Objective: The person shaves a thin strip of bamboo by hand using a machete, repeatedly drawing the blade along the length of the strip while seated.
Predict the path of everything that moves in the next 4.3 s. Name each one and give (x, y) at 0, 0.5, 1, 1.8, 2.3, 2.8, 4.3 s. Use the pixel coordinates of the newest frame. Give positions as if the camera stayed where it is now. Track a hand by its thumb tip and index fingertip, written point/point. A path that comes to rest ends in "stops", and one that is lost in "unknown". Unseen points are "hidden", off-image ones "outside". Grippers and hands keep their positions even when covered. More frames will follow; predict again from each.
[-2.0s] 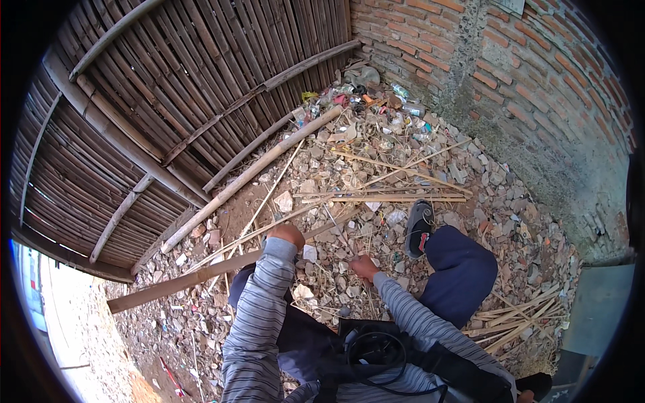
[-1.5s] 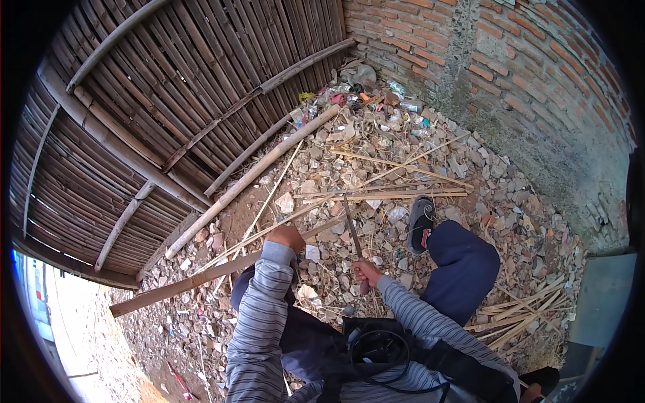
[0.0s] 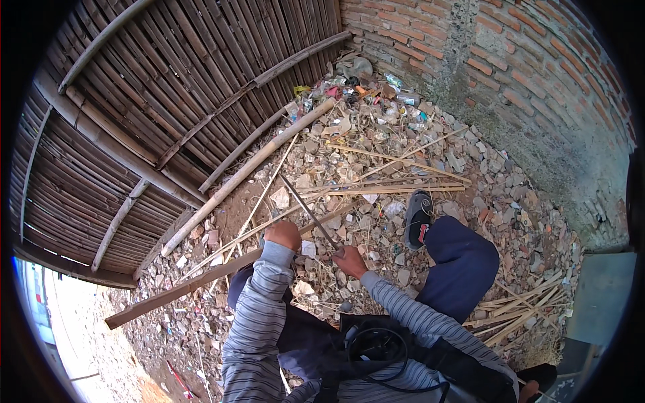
machete: (311, 215) (339, 215) (319, 209) (300, 160) (306, 151) (312, 141) (318, 123)
long flat bamboo strip: (250, 258) (253, 254) (242, 268) (303, 238) (304, 239) (312, 236) (321, 228)
left hand: (291, 237)/(289, 237) (292, 235)/(291, 236) (287, 243)/(281, 245) (284, 307)/(281, 316) (288, 312)/(286, 319) (291, 318)/(289, 327) (295, 332)/(295, 332)
right hand: (332, 257)/(339, 256) (343, 254)/(349, 255) (341, 250)/(348, 248) (370, 191)/(369, 178) (381, 179)/(379, 168) (392, 158)/(386, 147) (405, 116)/(397, 105)

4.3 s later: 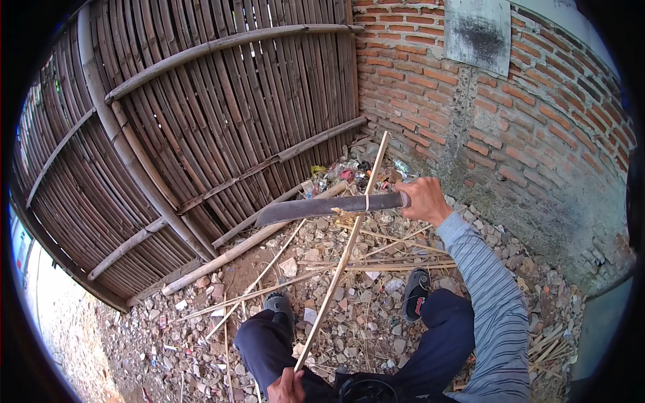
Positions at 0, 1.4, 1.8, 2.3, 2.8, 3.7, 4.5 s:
machete: (336, 206) (421, 187) (413, 186) (347, 206) (352, 198) (339, 231) (340, 254)
long flat bamboo strip: (331, 290) (373, 288) (375, 277) (351, 269) (351, 272) (350, 281) (356, 291)
left hand: (298, 374)/(297, 374) (354, 338)/(351, 341) (351, 306)/(332, 276) (361, 267)/(364, 276) (356, 276)/(357, 284) (354, 286)/(355, 289) (360, 297)/(357, 300)
right hand: (405, 203)/(400, 194) (398, 220)/(400, 226) (390, 224)/(386, 227) (384, 234)/(393, 239) (381, 226)/(394, 232) (379, 244)/(388, 237) (381, 256)/(395, 250)

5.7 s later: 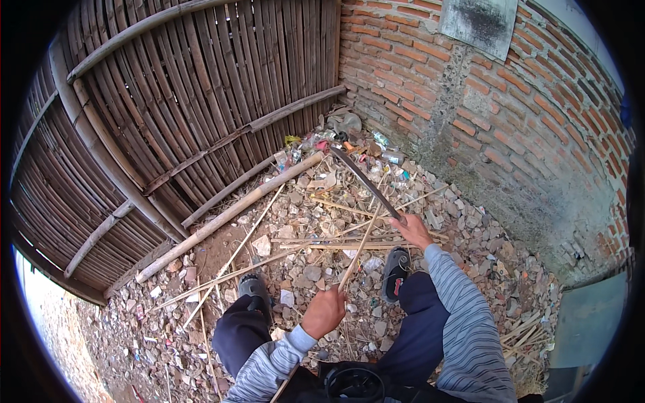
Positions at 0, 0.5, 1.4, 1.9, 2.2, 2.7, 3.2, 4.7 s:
machete: (370, 185) (391, 175) (413, 172) (412, 166) (341, 183) (393, 172) (317, 207) (322, 219)
long flat bamboo strip: (341, 288) (348, 290) (357, 268) (352, 274) (331, 267) (353, 263) (333, 258) (338, 264)
left hand: (347, 294)/(341, 294) (349, 299)/(344, 300) (355, 269)/(365, 286) (357, 277)/(350, 291) (345, 269)/(334, 272) (357, 281)/(357, 289) (338, 268)/(341, 282) (341, 276)/(340, 287)
right hand: (393, 220)/(404, 229) (400, 221)/(403, 223) (389, 199)/(389, 201) (394, 198)/(394, 203) (368, 231)/(376, 237) (370, 208)/(371, 210) (365, 238)/(372, 237) (369, 250)/(371, 246)

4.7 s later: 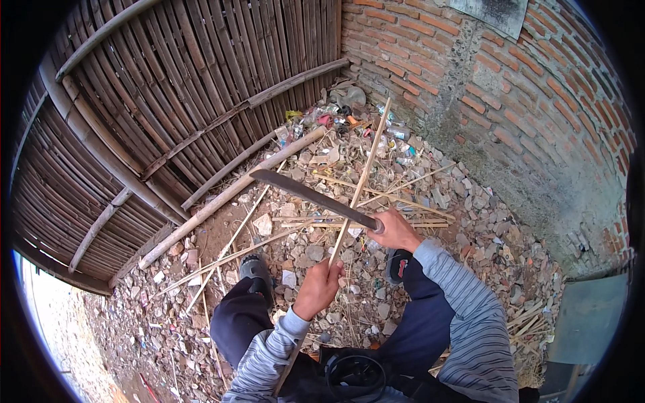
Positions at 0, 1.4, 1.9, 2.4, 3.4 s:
machete: (319, 198) (359, 157) (336, 174) (311, 201) (306, 211)
left hand: (339, 262)/(338, 273) (341, 267)/(337, 280) (341, 253)/(343, 275) (335, 252)/(323, 256) (335, 250)/(326, 255)
right hand: (370, 232)/(372, 227) (382, 211)/(385, 211) (372, 219)/(380, 219) (362, 231)/(365, 222) (359, 235)/(364, 229)

